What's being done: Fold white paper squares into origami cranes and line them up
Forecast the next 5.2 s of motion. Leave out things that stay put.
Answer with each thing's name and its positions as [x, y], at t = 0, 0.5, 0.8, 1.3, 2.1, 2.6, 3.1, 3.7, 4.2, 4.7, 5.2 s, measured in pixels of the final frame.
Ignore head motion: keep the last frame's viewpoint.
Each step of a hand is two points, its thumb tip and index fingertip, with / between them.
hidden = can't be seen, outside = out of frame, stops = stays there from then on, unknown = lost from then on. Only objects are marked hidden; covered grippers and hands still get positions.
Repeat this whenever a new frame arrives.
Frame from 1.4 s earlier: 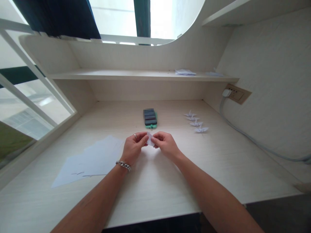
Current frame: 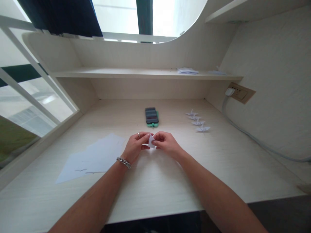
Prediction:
left hand: [151, 134]/[153, 136] [153, 137]/[151, 138] [145, 131]/[143, 132] [151, 135]/[146, 132] [152, 135]/[145, 130] [155, 139]/[148, 132] [153, 138]/[147, 132] [152, 136]/[150, 140] [148, 130]/[149, 138] [148, 130]/[151, 135] [149, 134]/[149, 133]
right hand: [151, 142]/[153, 141] [150, 143]/[151, 142] [151, 143]/[151, 141] [149, 143]/[152, 141] [150, 140]/[155, 143] [152, 138]/[155, 141] [152, 137]/[155, 140] [150, 143]/[154, 146] [152, 136]/[152, 141] stops

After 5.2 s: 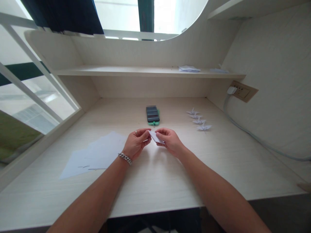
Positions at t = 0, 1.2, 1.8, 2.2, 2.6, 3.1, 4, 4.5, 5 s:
left hand: [150, 132]/[150, 131] [154, 135]/[149, 133] [156, 136]/[150, 134] [157, 137]/[151, 135] [159, 139]/[154, 142] [156, 135]/[153, 139] [155, 134]/[153, 139] [153, 133]/[147, 130] [154, 135]/[151, 133]
right hand: [155, 133]/[156, 133] [155, 133]/[156, 132] [155, 131]/[155, 139] [159, 127]/[157, 134] [156, 132]/[157, 132] [153, 135]/[156, 129] stops

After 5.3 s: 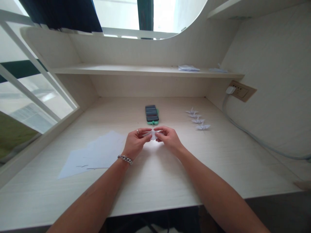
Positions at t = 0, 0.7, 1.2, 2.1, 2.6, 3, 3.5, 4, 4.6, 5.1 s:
left hand: [153, 135]/[151, 130] [154, 135]/[151, 130] [155, 137]/[152, 134] [155, 136]/[152, 135] stops

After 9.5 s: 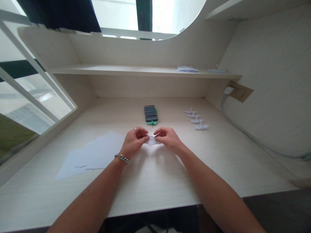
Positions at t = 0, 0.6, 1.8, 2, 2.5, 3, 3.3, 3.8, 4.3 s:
partly folded white origami paper: [152, 140] [152, 138] [152, 134] [152, 134] [151, 134] [153, 136] stops
left hand: [151, 137]/[147, 133] [146, 133]/[145, 128] [152, 133]/[149, 131] [152, 135]/[149, 132] [150, 133]/[148, 130] [154, 137]/[152, 134] [154, 138]/[152, 136] [152, 138]/[152, 138] [152, 137]/[150, 134]
right hand: [156, 140]/[154, 135] [154, 137]/[154, 132] [154, 134]/[152, 130] [154, 134]/[152, 130] stops

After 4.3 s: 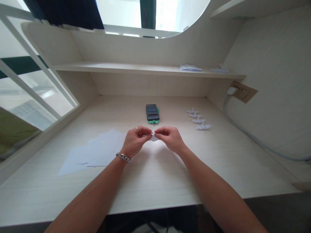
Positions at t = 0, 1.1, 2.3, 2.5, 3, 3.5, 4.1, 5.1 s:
left hand: [154, 135]/[151, 132] [155, 136]/[150, 132] [153, 136]/[149, 133] [154, 137]/[150, 135] [153, 136]/[148, 133] [154, 141]/[153, 138] [154, 139]/[155, 141] [153, 136]/[152, 138]
right hand: [154, 135]/[154, 133] [154, 135]/[153, 135] [155, 137]/[153, 138] [156, 138]/[154, 141] [157, 135]/[156, 135] [158, 139]/[156, 141] [158, 139]/[157, 141] [159, 137]/[159, 140]

